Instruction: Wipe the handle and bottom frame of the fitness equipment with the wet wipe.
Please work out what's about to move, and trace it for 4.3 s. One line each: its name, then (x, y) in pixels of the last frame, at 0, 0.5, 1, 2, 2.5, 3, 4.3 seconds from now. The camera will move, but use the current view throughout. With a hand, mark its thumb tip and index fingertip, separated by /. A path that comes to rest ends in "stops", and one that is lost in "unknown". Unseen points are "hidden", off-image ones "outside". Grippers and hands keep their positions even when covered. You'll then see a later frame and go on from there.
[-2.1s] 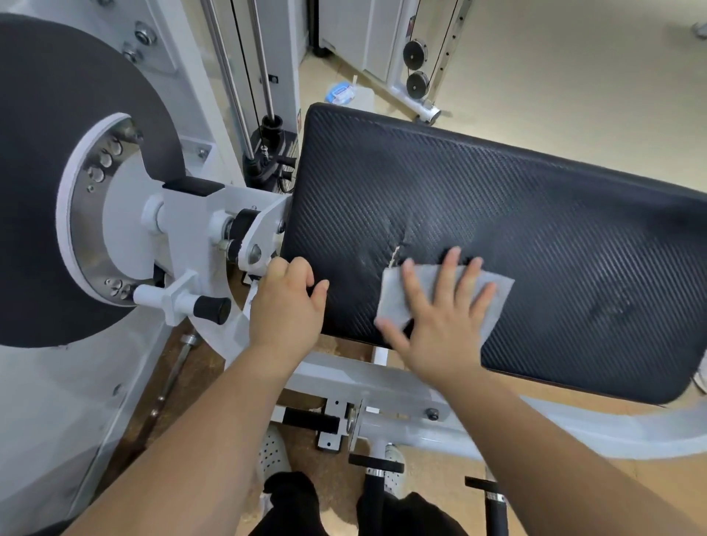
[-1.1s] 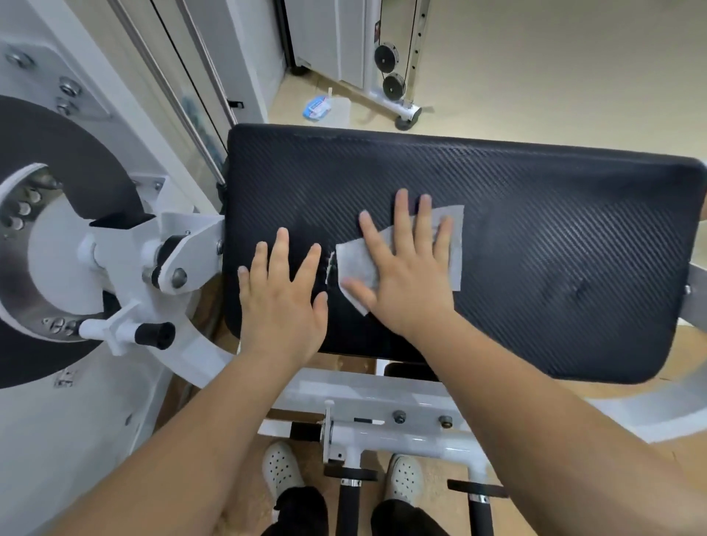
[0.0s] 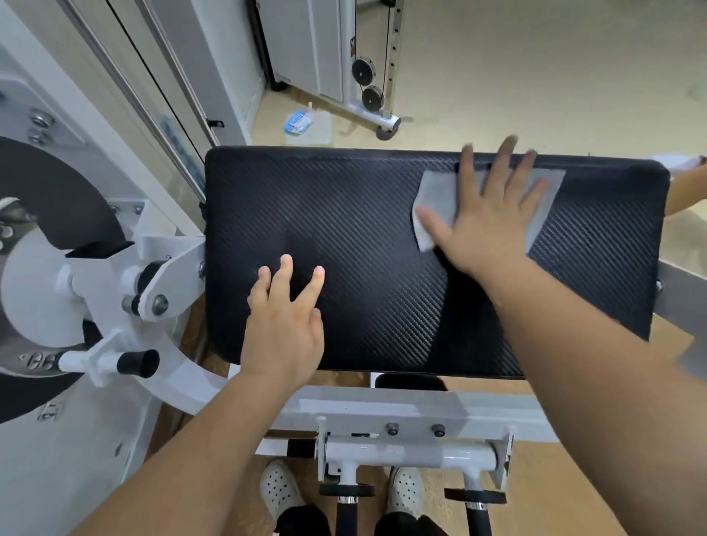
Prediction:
white wet wipe: (486, 208) (444, 326) (436, 299) (511, 283) (501, 356) (558, 335) (553, 226)
left hand: (313, 310)/(315, 269) (324, 311)/(314, 271) (366, 321)/(365, 284) (362, 325)/(365, 279) (374, 331)/(366, 286) (496, 349)/(482, 295) (473, 336)/(484, 280)
right hand: (424, 205)/(473, 152) (406, 352)/(394, 304) (395, 314)/(393, 265) (471, 304)/(464, 256) (463, 380)/(454, 334) (522, 347)/(526, 296) (526, 232)/(522, 186)

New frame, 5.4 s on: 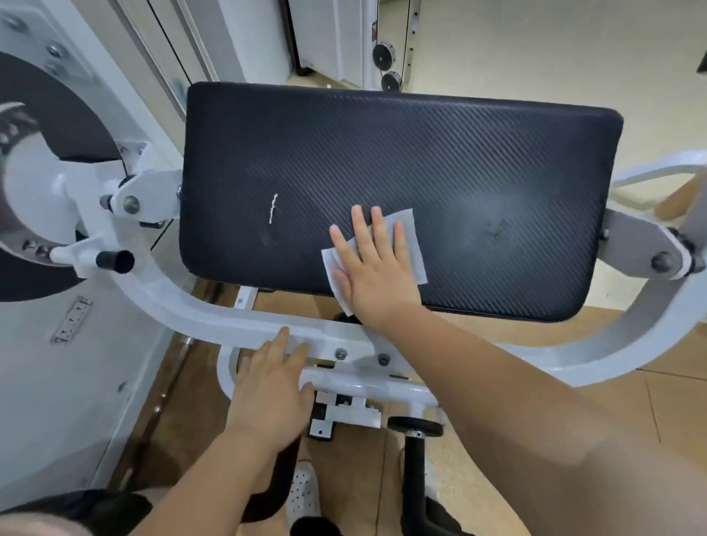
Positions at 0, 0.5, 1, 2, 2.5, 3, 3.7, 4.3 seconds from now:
white wet wipe: (374, 257) (303, 406) (332, 414) (315, 391) (329, 393) (339, 395) (328, 382) (369, 389)
left hand: (312, 376)/(308, 334) (303, 385)/(321, 389) (327, 388)/(336, 389) (282, 429)/(283, 428) (283, 428)/(281, 434) (283, 426)/(281, 430) (284, 426)/(280, 430) (284, 425)/(280, 420)
right hand: (339, 266)/(341, 226) (303, 394)/(314, 352) (328, 444)/(348, 401) (286, 413)/(302, 365) (294, 440)/(327, 375) (311, 442)/(329, 373) (283, 417)/(300, 367) (317, 430)/(346, 370)

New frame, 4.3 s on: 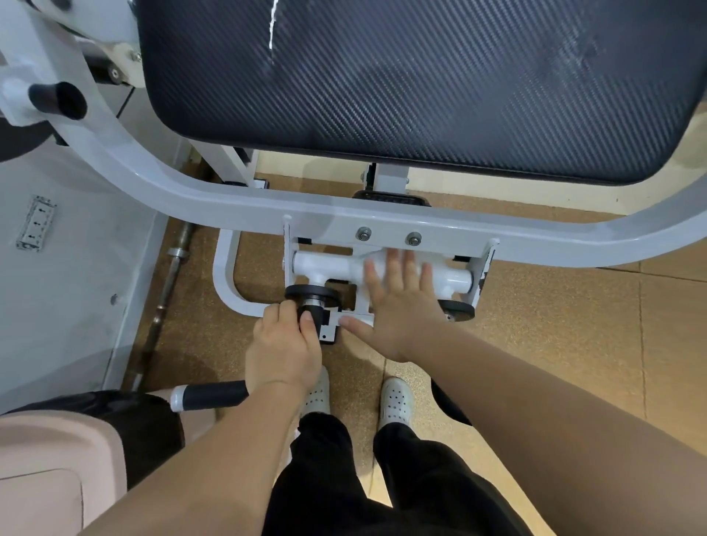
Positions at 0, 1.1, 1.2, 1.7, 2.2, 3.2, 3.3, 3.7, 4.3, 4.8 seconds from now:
white wet wipe: (395, 274) (489, 310) (505, 306) (480, 286) (491, 299) (347, 286) (290, 278) (282, 267) (286, 270) (281, 276)
left hand: (302, 314)/(296, 311) (384, 311)/(371, 273) (419, 294)/(421, 243) (433, 287)/(447, 217) (435, 291)/(444, 218) (256, 342)/(250, 312) (237, 349)/(230, 331) (222, 366)/(223, 375) (226, 362)/(230, 367) (227, 365)/(224, 373)
right hand: (341, 316)/(368, 257) (473, 323)/(498, 285) (491, 318)/(513, 284) (468, 276)/(480, 264) (476, 296)/(483, 280) (321, 299)/(358, 237) (264, 291)/(302, 229) (254, 343)/(266, 283) (269, 331)/(279, 274) (275, 318)/(274, 266)

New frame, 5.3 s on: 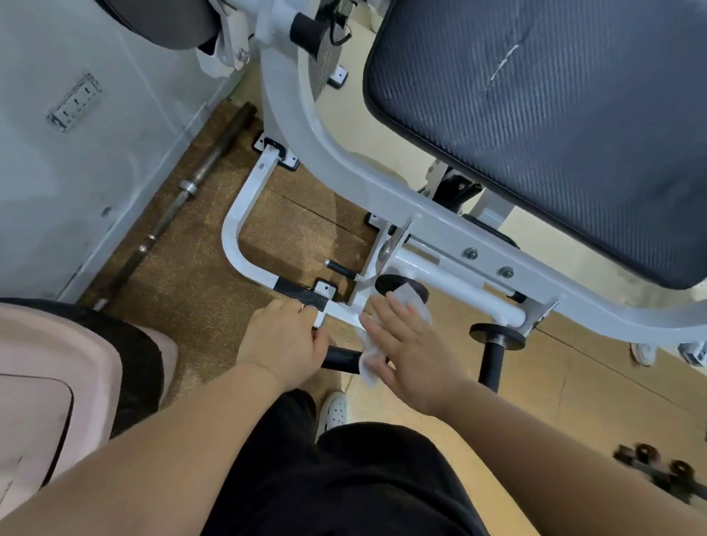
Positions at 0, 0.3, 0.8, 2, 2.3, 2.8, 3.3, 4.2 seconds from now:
white wet wipe: (392, 329) (386, 330) (373, 349) (371, 354) (381, 339) (379, 337) (312, 357) (288, 344)
left hand: (322, 326)/(308, 330) (313, 322)/(299, 322) (310, 320)/(300, 334) (310, 323)/(298, 334) (315, 325)/(297, 333) (315, 317)/(313, 304) (262, 363)/(279, 339) (213, 374)/(237, 349)
right hand: (367, 355)/(364, 313) (356, 375)/(361, 320) (349, 395)/(356, 342) (343, 384)/(369, 335) (351, 365)/(374, 318) (348, 359)/(373, 312) (272, 417)/(310, 348) (280, 400)/(286, 331)

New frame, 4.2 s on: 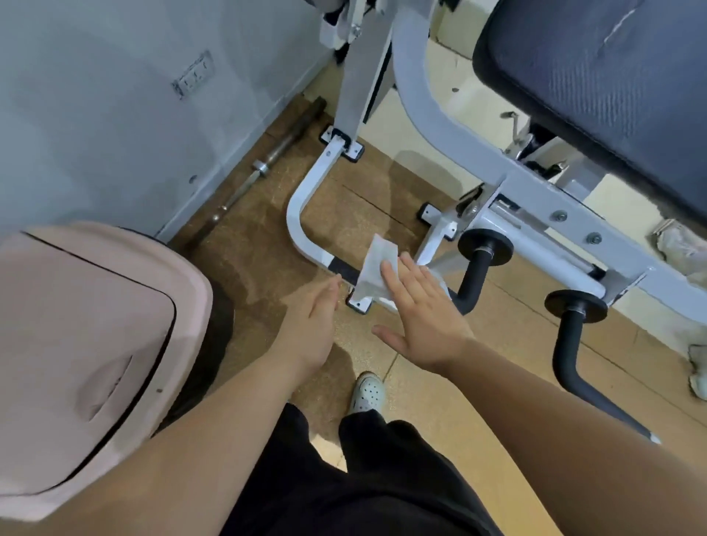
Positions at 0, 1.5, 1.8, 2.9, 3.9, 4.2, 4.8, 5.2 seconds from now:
white wet wipe: (387, 273) (482, 287) (490, 262) (578, 349) (591, 394) (585, 384) (607, 407) (628, 408)
left hand: (329, 281)/(343, 270) (449, 319)/(424, 281) (455, 314)/(426, 279) (580, 412)/(573, 362) (564, 420)/(572, 369) (572, 416)/(591, 369) (587, 428)/(612, 386) (583, 429)/(608, 396)
right hand: (374, 324)/(386, 262) (460, 327)/(455, 280) (457, 284)/(484, 250) (572, 418)/(569, 345) (585, 463)/(595, 401) (560, 446)/(584, 384) (583, 466)/(611, 412) (601, 463)/(626, 413)

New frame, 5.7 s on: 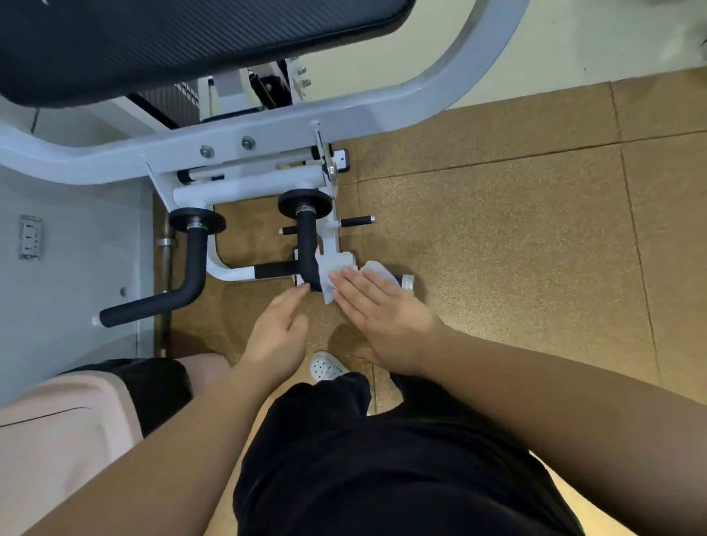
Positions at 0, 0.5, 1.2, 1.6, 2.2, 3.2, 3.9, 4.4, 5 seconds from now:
white wet wipe: (351, 277) (300, 244) (302, 238) (287, 262) (295, 194) (264, 170) (280, 182) (302, 215) (313, 232)
left hand: (299, 313)/(306, 280) (284, 292)/(294, 260) (211, 318)/(205, 267) (235, 330)/(249, 322) (284, 232)/(279, 203) (294, 223)/(283, 198) (294, 229)/(292, 205) (300, 250)/(303, 235) (304, 273)/(304, 253)
right hand: (351, 343)/(339, 280) (307, 306)/(293, 246) (279, 276)/(286, 232) (280, 299)/(278, 260) (305, 220)/(295, 196) (290, 196)/(265, 170) (292, 209)/(277, 183) (318, 239)/(303, 216) (320, 257)/(313, 232)

